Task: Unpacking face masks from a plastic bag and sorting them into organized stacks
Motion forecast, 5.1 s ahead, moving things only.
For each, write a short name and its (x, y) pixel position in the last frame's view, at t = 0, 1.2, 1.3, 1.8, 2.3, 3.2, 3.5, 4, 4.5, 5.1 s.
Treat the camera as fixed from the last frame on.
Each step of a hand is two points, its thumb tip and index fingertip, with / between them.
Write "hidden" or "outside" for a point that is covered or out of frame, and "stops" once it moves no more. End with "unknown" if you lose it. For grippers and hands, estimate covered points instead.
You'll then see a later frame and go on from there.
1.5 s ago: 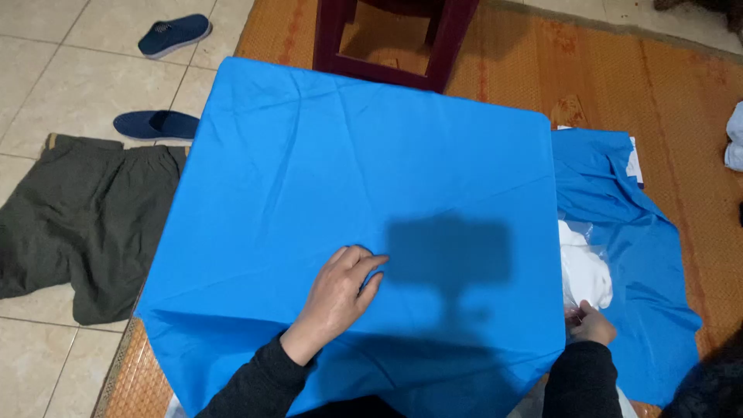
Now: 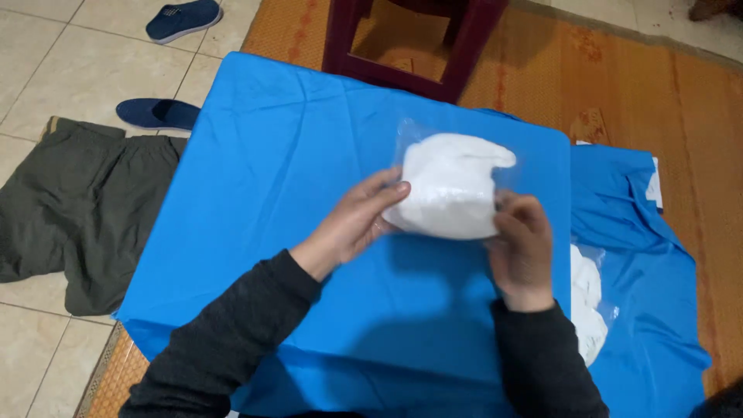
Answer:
clear plastic bag: (450, 182) (451, 155) (458, 149) (427, 134) (406, 120) (299, 129) (293, 126) stops
bundle of white face masks: (448, 187) (442, 162) (438, 178) (468, 137) (436, 183) (514, 190) (522, 188) stops
white face mask: hidden hidden hidden hidden hidden hidden hidden (521, 184) (521, 184) (433, 183)
left hand: (408, 182)/(404, 165) (407, 110)/(420, 104) (412, 100)/(429, 96) (476, 229)/(405, 128) (402, 176)/(397, 124) (274, 120)/(239, 68) (365, 161)/(357, 124) (384, 189)/(393, 175) (388, 189)/(393, 171) (376, 180)/(389, 161)
right hand: (496, 216)/(506, 216) (457, 208)/(480, 166) (447, 214)/(472, 171) (471, 222)/(479, 194) (460, 200)/(510, 158) (552, 190)/(583, 168) (521, 197)/(556, 180) (530, 200)/(563, 177) (556, 190)/(558, 188) (470, 201)/(477, 173)

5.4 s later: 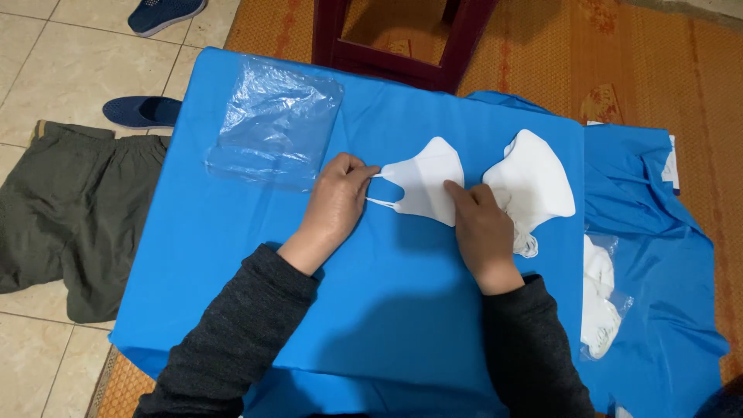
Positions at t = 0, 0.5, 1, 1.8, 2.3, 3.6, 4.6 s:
white face mask: (533, 179) (533, 179) (533, 179) (533, 179) (529, 176) (437, 178) (427, 184)
left hand: (365, 177)/(378, 166) (369, 183)/(376, 169) (376, 179)/(374, 160) (370, 176)/(376, 167) (370, 177)/(376, 166) (381, 181)/(383, 149) (382, 188)/(377, 164)
right hand: (462, 202)/(450, 184) (474, 203)/(466, 183) (540, 190)/(573, 171) (541, 189)/(566, 179) (537, 191)/(556, 192) (473, 201)/(477, 169) (550, 189)/(582, 169)

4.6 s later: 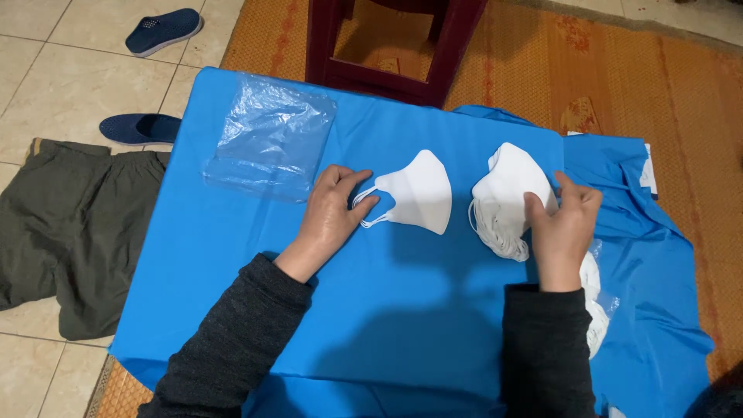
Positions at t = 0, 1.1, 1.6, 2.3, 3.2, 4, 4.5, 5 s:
white face mask: (514, 186) (514, 186) (511, 187) (508, 187) (431, 183) (417, 192) stops
left hand: (373, 198)/(369, 175) (373, 199)/(371, 177) (374, 199)/(374, 178) (382, 201)/(381, 182) (384, 200)/(385, 166) (365, 201)/(372, 181) stops
right hand: (533, 196)/(561, 177) (527, 200)/(551, 184) (529, 199)/(538, 192) (515, 207)/(541, 195) (452, 215)/(486, 165) (446, 214)/(439, 197) (516, 193)/(515, 182) (528, 199)/(559, 175)

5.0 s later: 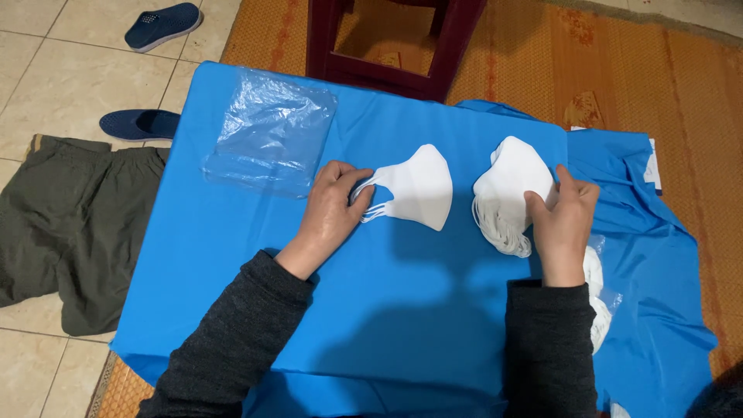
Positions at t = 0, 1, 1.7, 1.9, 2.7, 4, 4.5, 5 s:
white face mask: (514, 180) (511, 181) (461, 194) (433, 179) (413, 190) (408, 181) stops
white face mask: hidden hidden (524, 181) (524, 181) (524, 181) (512, 182) (516, 183) (451, 185)
left hand: (370, 187)/(371, 174) (367, 189)/(374, 176) (412, 240)/(403, 164) (384, 195)/(385, 160) (363, 194)/(369, 174) (372, 189)/(374, 173) (376, 193)/(378, 174) (408, 225)/(390, 155)
right hand: (531, 194)/(562, 170) (527, 196)/(542, 191) (489, 205)/(496, 199) (474, 204)/(466, 187) (447, 206)/(443, 188) (527, 195)/(545, 191) (540, 194)/(561, 165) (480, 214)/(482, 188)

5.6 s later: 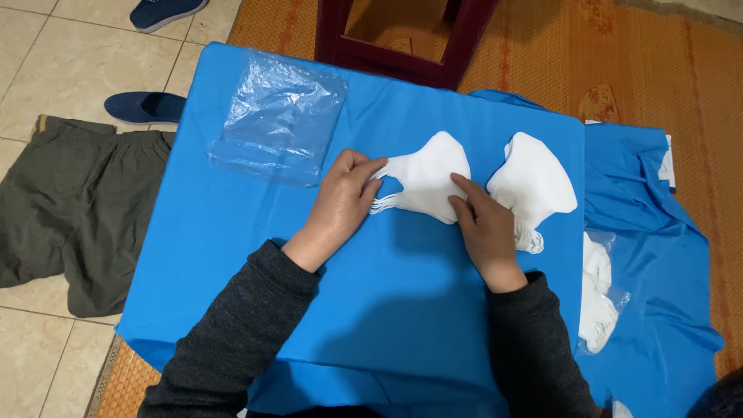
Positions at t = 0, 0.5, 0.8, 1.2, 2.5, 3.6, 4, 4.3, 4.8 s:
white face mask: (535, 176) (535, 176) (535, 176) (529, 175) (435, 174) (429, 180) stops
right hand: (456, 198)/(454, 175) (491, 183)/(493, 182) (540, 190)/(576, 169) (535, 194)/(576, 169) (474, 194)/(472, 170) (542, 190)/(576, 167) (540, 192)/(569, 172) (539, 192)/(562, 178) (538, 192)/(563, 181)

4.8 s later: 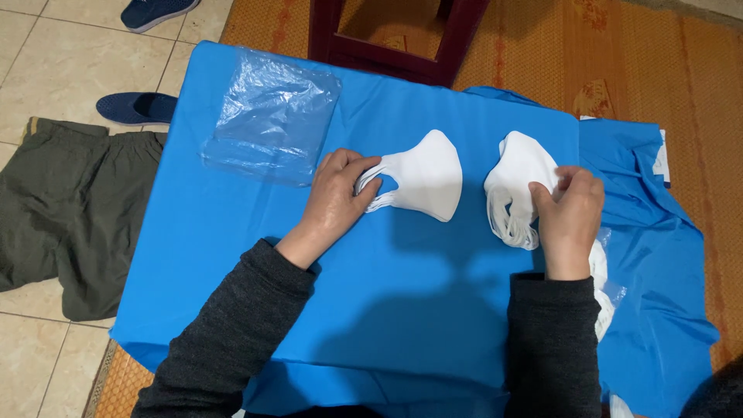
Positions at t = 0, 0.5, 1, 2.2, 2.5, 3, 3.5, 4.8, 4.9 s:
white face mask: (522, 173) (528, 173) (438, 170) (424, 175) (424, 175) (424, 175) (424, 175) hidden hidden
white face mask: hidden hidden (526, 171) (526, 171) (526, 171) (523, 173) (524, 173) (442, 179) (421, 180)
left hand: (378, 180)/(378, 157) (378, 181)/(379, 160) (390, 185)/(386, 138) (383, 176)/(377, 152) (384, 178)/(378, 153) (380, 177)/(377, 153) (379, 178)/(379, 154) (400, 194)/(403, 153) (386, 183)/(386, 143)
right hand: (534, 188)/(558, 176) (560, 182)/(570, 179) (477, 193)/(483, 163) (534, 185)/(560, 168) (533, 186)/(561, 176) (530, 186)/(553, 183) (545, 178)/(556, 175) (487, 195)/(500, 162) (475, 194)/(485, 159)

